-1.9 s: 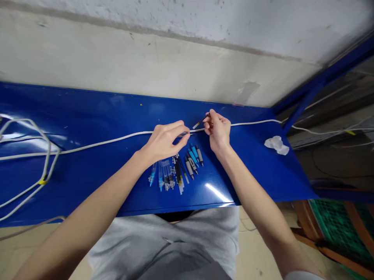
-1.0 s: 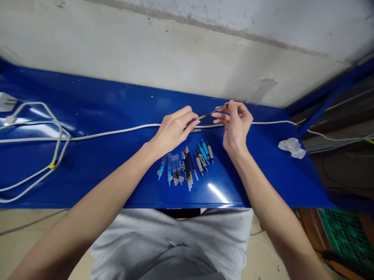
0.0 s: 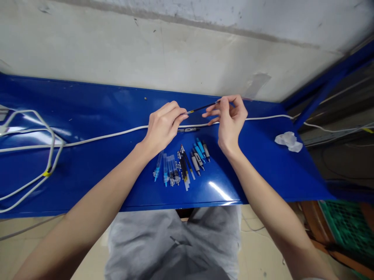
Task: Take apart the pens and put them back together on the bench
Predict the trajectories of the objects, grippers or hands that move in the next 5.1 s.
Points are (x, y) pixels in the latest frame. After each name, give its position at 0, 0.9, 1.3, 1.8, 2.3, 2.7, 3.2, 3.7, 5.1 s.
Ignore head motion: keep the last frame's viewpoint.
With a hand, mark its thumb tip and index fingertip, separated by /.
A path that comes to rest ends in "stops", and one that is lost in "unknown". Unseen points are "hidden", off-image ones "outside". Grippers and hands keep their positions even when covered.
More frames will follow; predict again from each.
black ink refill: (202, 107) (202, 106) (192, 112) (191, 114) (189, 114) (191, 117) (187, 114) (187, 117) hidden
left hand: (189, 115)/(189, 116) (186, 112)/(188, 114) (190, 116)/(192, 115) (191, 120)/(193, 119) (185, 116)/(186, 119) (187, 118)/(187, 121) (183, 116)/(184, 119) (180, 118)/(180, 126) (190, 121)/(194, 118)
right hand: (225, 93)/(219, 101) (226, 93)/(220, 98) (202, 106)/(202, 114) (195, 109)/(198, 128) (178, 158)/(179, 153) (177, 159)/(179, 155) (185, 139)/(182, 137) (192, 117)/(191, 116) (202, 109)/(198, 115)

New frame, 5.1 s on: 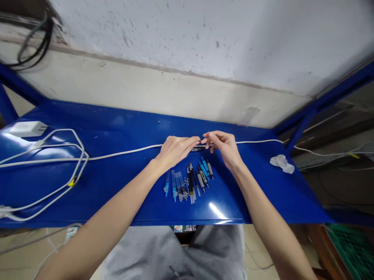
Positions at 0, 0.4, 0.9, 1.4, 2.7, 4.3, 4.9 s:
clear pen barrel with black clicker: hidden hidden hidden hidden (197, 140) (180, 140) (190, 138)
grey pen grip with tip: (210, 169) (210, 169) (226, 142) hidden (210, 138) (206, 147) (208, 145)
left hand: (197, 142)/(200, 140) (199, 145)/(198, 148) (197, 144)/(196, 145) (195, 142)/(194, 143) (196, 141)/(195, 144) (200, 151)/(216, 128) unknown
right hand: (208, 134)/(204, 139) (211, 185)/(209, 155) (221, 153)/(224, 133) (207, 132)/(201, 133) (203, 136)/(201, 138) (198, 145)/(194, 143) (199, 142)/(197, 140)

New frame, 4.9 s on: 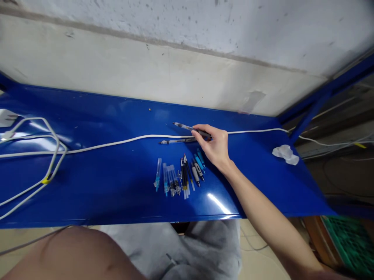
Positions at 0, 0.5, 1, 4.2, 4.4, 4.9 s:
clear pen barrel with black clicker: (183, 127) (184, 125) (192, 128) hidden (188, 129) (187, 128)
right hand: (193, 131)/(191, 129) (193, 131)/(191, 129) (192, 131)/(191, 128) (181, 137)/(174, 136) (193, 128)/(190, 120) (198, 128)/(195, 129)

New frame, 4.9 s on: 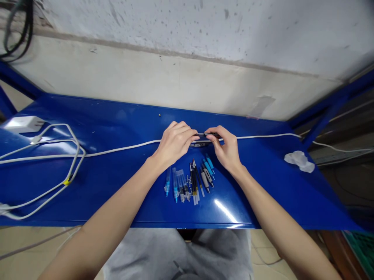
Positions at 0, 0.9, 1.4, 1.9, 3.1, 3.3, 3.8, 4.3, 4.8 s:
clear pen barrel with black clicker: (199, 135) (193, 145) (190, 148) (192, 148) (191, 144) stops
grey pen grip with tip: (213, 135) (206, 146) (205, 148) hidden hidden hidden hidden (201, 144) (201, 144)
clear pen barrel with blue clicker: (168, 181) (168, 181) (168, 181) (168, 181) (170, 181) (168, 179) (177, 141) (186, 132) (186, 132)
dark ink refill: (200, 181) (200, 181) (200, 181) (200, 181) (200, 181) (200, 181) (200, 181) (209, 168) (221, 151)
left hand: (199, 136)/(196, 135) (193, 148)/(192, 148) (193, 150)/(192, 149) (192, 149)/(191, 151) (170, 165)/(166, 170) (167, 165)/(161, 169) (178, 132)/(174, 137) (188, 129)/(186, 130) (189, 130)/(187, 130)
right hand: (208, 134)/(204, 135) (197, 147)/(197, 147) (196, 149)/(196, 148) (196, 148)/(197, 149) (200, 144)/(197, 147) (197, 153)/(198, 157) (196, 185)/(188, 157) (207, 199)/(184, 158) (206, 192)/(187, 158)

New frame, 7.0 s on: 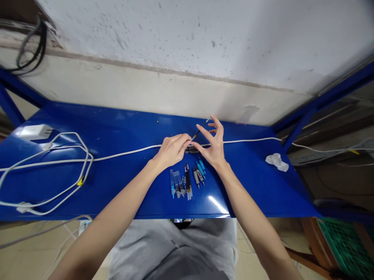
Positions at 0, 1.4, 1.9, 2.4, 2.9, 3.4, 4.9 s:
dark ink refill: (198, 131) (194, 137) (195, 139) (193, 140) stops
left hand: (189, 141)/(191, 143) (188, 138)/(187, 136) (191, 141)/(192, 138) (191, 143)/(191, 139) stops
right hand: (193, 142)/(196, 126) (204, 136)/(204, 123) (201, 136)/(204, 126) (195, 138)/(201, 128) (190, 173)/(187, 171) (183, 182)/(183, 177) (184, 175)/(186, 175)

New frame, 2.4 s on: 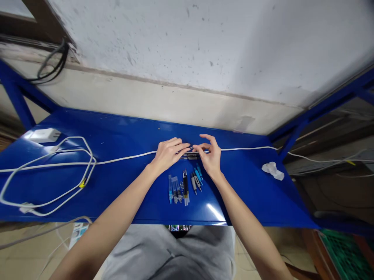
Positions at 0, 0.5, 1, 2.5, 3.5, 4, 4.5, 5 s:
right hand: (194, 144)/(200, 135) (188, 178)/(185, 176) (181, 188)/(181, 182) (182, 181)/(184, 180) (200, 150)/(200, 149) stops

